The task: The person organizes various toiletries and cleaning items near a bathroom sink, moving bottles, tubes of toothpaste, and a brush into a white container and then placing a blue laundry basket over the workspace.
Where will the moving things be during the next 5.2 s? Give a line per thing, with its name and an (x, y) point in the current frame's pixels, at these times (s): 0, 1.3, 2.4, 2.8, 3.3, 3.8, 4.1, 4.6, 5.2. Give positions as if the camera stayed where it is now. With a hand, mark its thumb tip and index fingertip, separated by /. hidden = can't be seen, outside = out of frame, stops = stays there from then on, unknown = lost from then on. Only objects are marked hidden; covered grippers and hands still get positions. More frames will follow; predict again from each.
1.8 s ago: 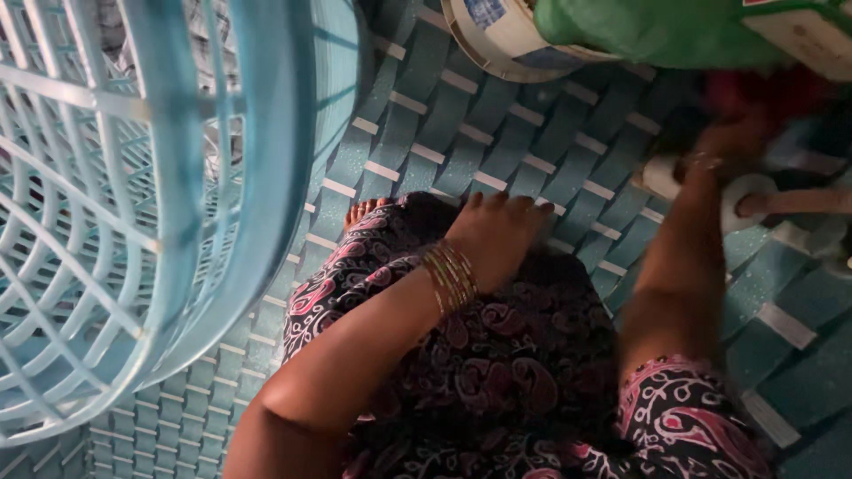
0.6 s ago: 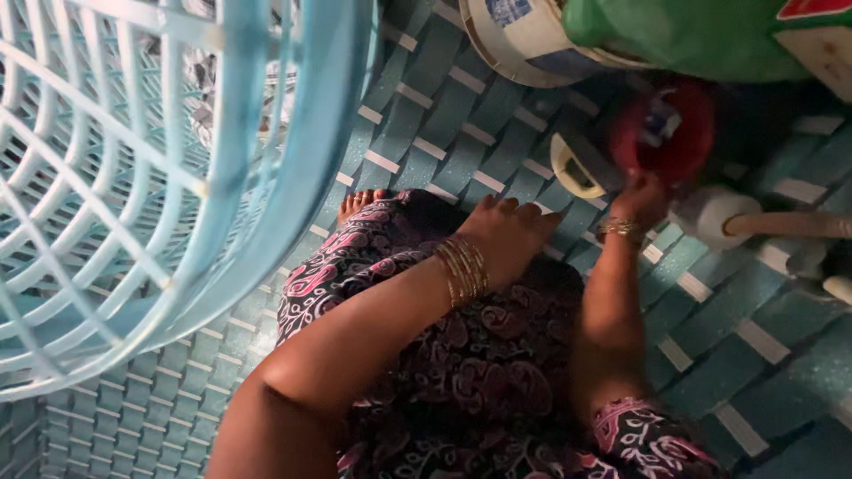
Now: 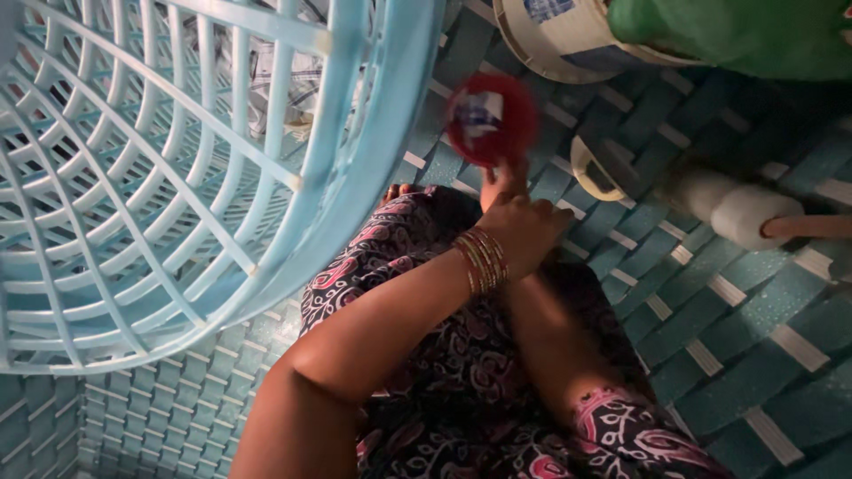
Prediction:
red plastic mug: (490, 120) (468, 130) (468, 130) (468, 130) (468, 130) (468, 130) hidden hidden hidden
cream scrub brush: (600, 169) (580, 166) (587, 184) (618, 199) (592, 172) (669, 127) (722, 92) outside outside
left hand: (545, 238)/(565, 214) (539, 243)/(549, 216) (540, 203)/(542, 181) (618, 204)/(614, 180) (607, 203)/(597, 161) (624, 228)/(657, 190) (640, 241)/(678, 209) (620, 186)/(636, 129) (601, 155)/(611, 97)
right hand: (494, 161)/(506, 151) (573, 187)/(578, 188) (592, 187)/(591, 192) (616, 228)/(618, 221) (587, 221)/(631, 195) (658, 201)/(680, 200) (717, 181)/(742, 179) outside outside

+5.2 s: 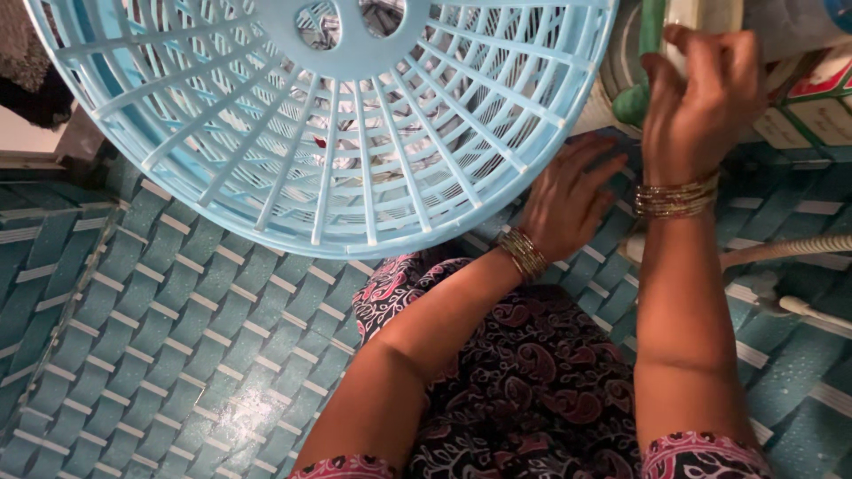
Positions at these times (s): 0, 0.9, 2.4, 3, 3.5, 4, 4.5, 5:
cream scrub brush: (702, 24) (655, 81) (598, 128) (599, 127) (609, 125) (625, 109) (697, 62) (689, 57)
left hand: (610, 193)/(621, 155) (594, 165)/(597, 151) (589, 155)/(572, 154) (589, 155)/(571, 157) (596, 159)/(582, 157) (603, 161)/(593, 147) (609, 172)/(609, 145) (610, 169)/(612, 144)
right hand: (655, 66)/(671, 44) (624, 146)/(629, 145) unknown

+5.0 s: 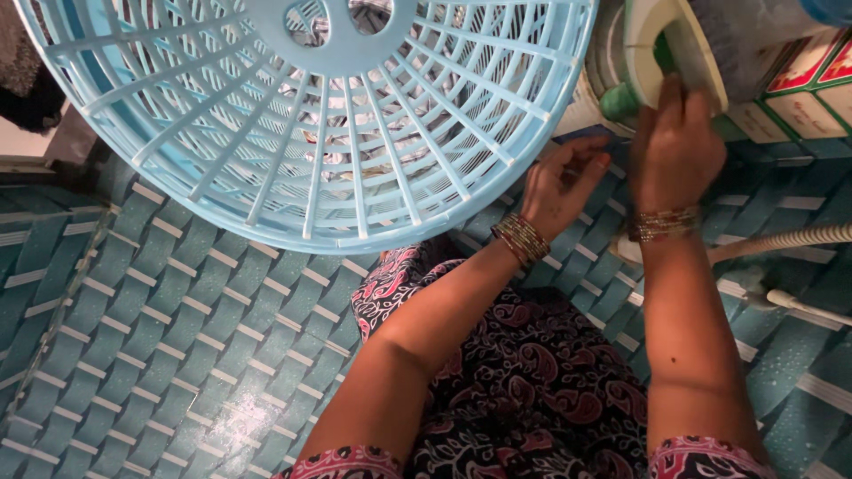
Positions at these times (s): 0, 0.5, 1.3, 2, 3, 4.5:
cream scrub brush: (675, 51) (685, 59) (676, 50) (691, 55) (697, 49) (699, 49)
right hand: (649, 110)/(671, 79) (676, 121)/(691, 94) (665, 113)/(669, 85) (687, 104)/(691, 86) (735, 67)/(762, 22) (733, 81)/(762, 51)

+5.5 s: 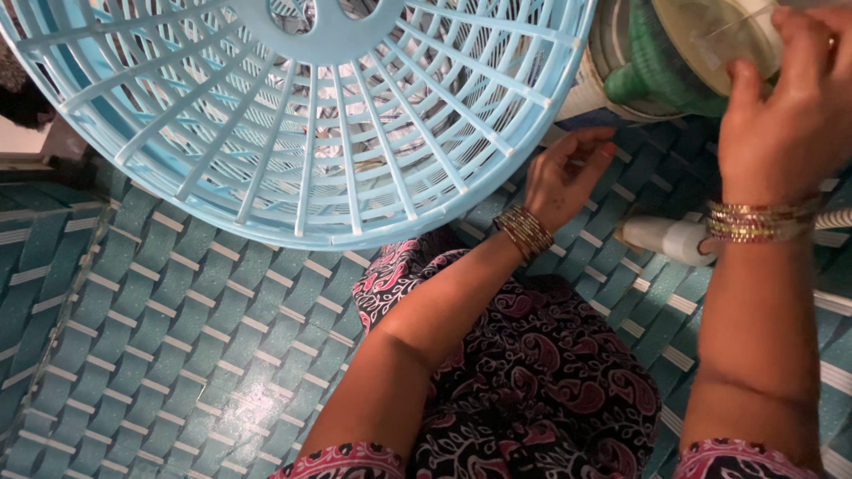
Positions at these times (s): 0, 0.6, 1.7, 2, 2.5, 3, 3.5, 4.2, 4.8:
cream scrub brush: (716, 37) (619, 63) stops
blue lidded laundry basket: (304, 90) (304, 90) (304, 90) (304, 90) (304, 90) (308, 148) (248, 132) (140, 162) (125, 76)
left hand: (607, 154)/(607, 132) (573, 145)/(577, 135) (581, 278)/(585, 241) (480, 288)/(468, 256) (343, 259)/(276, 231) (276, 188)/(241, 171) (289, 212)/(270, 203) (178, 269)/(157, 259) (210, 155)/(196, 149)
right hand: (750, 94)/(775, 57) (627, 186)/(643, 166) (636, 285)/(654, 274) (560, 319)/(576, 301) (451, 276)/(457, 256) (389, 242)/(440, 184) (357, 229)/(396, 172) (327, 286)/(313, 236) (426, 270)/(422, 245)

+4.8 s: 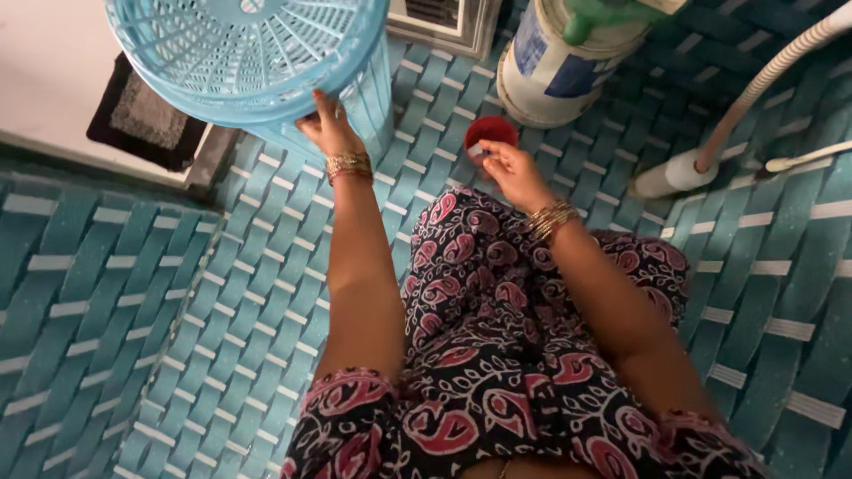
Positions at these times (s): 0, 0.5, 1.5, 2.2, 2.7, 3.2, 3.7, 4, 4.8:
left hand: (312, 93)/(303, 100) (400, 82)/(389, 80) (493, 191)/(475, 174) (522, 208)/(504, 181) (516, 194)/(507, 177) (524, 188)/(519, 178) (540, 167)/(508, 137) (526, 168)/(503, 136) (575, 58)/(534, 13)
right hand: (483, 159)/(476, 140) (483, 163)/(473, 148) (573, 192)/(585, 177) (569, 203)/(569, 194) (581, 193)/(583, 183) (630, 187)/(632, 180) (602, 89)/(605, 84) (638, 68)/(638, 62) outside

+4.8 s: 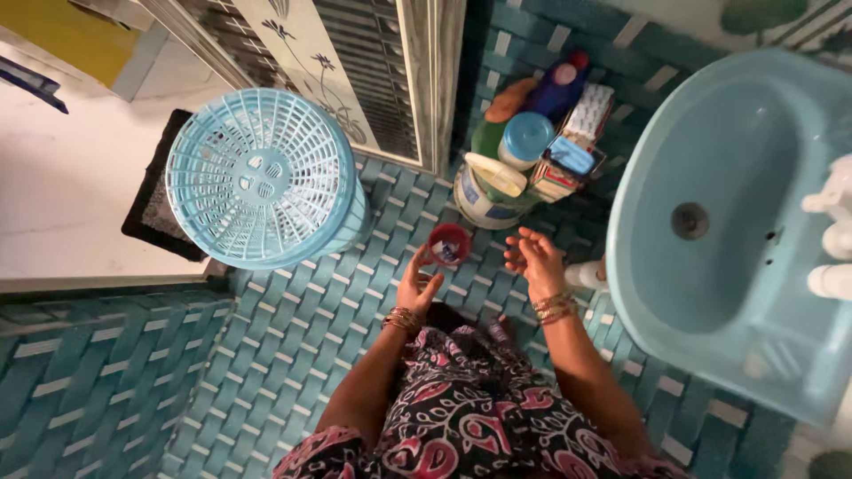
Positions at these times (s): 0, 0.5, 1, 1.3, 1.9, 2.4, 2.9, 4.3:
black tap knob: hidden outside outside outside outside (851, 248) (838, 252) (851, 256)
left hand: (441, 280)/(421, 250) (496, 277)/(488, 236) (552, 301)/(561, 273) (608, 299)/(616, 274) (773, 272)/(824, 246) (806, 239)/outside (811, 265)/outside (697, 210)/(704, 209)
right hand: (523, 241)/(522, 232) (570, 269)/(562, 255) (681, 278)/(681, 260) (696, 258)/(766, 243) (698, 271)/(770, 258) (713, 275)/(782, 255) (700, 273)/(738, 247) (718, 223)/(729, 218)

